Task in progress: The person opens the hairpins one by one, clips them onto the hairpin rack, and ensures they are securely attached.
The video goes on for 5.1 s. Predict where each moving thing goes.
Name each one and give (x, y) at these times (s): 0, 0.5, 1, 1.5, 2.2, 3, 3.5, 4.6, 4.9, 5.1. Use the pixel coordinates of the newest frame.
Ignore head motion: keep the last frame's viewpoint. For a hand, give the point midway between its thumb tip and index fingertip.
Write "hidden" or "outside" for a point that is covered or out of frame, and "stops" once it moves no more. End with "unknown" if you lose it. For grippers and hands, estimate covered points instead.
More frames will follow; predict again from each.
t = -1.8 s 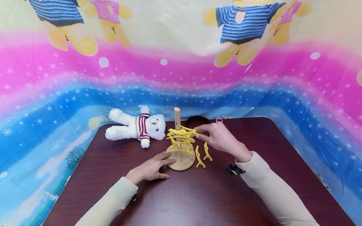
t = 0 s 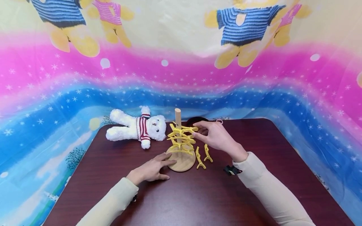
yellow hair clip: (207, 153) (207, 153) (207, 153) (207, 153) (207, 151) (208, 151) (209, 150) (211, 137) (211, 130) (211, 127)
right hand: (194, 131) (204, 133) (208, 139) (210, 151) (210, 159) (216, 161) (216, 157) (219, 140) (219, 134) (220, 130)

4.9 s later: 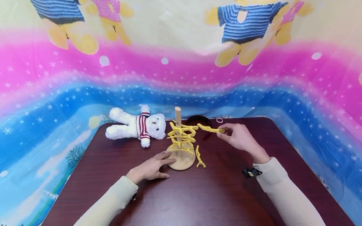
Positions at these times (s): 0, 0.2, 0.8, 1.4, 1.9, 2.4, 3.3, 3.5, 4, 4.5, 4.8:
yellow hair clip: (211, 129) (211, 126) (205, 122) (193, 125) (185, 125) (181, 125) (184, 122) stops
right hand: (220, 133) (220, 129) (216, 125) (206, 126) (197, 126) (193, 126) (195, 123) (197, 123) (206, 129) (206, 144) (205, 152)

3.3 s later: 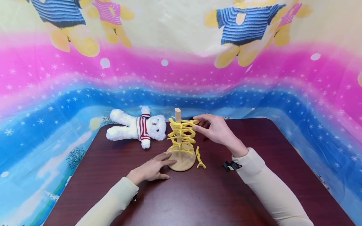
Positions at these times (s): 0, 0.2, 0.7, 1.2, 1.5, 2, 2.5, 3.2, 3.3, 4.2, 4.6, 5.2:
yellow hair clip: (199, 158) (199, 158) (199, 158) (199, 158) (199, 158) (199, 158) (199, 157) (199, 156) (199, 156) (201, 155) (202, 153) (206, 146)
right hand: (195, 124) (197, 123) (205, 130) (206, 145) (205, 152) (203, 160) (202, 164) (204, 165) (204, 165) (209, 164) (210, 160) (215, 150)

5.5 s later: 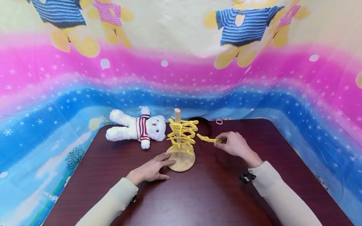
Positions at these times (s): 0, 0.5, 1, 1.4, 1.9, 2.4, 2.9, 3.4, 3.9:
yellow hair clip: (209, 139) (213, 129) (211, 119) (206, 120) (199, 121) (189, 120) (182, 119) (180, 119) (183, 116)
right hand: (217, 143) (221, 132) (223, 123) (217, 123) (211, 124) (202, 123) (195, 122) (193, 121) (193, 118)

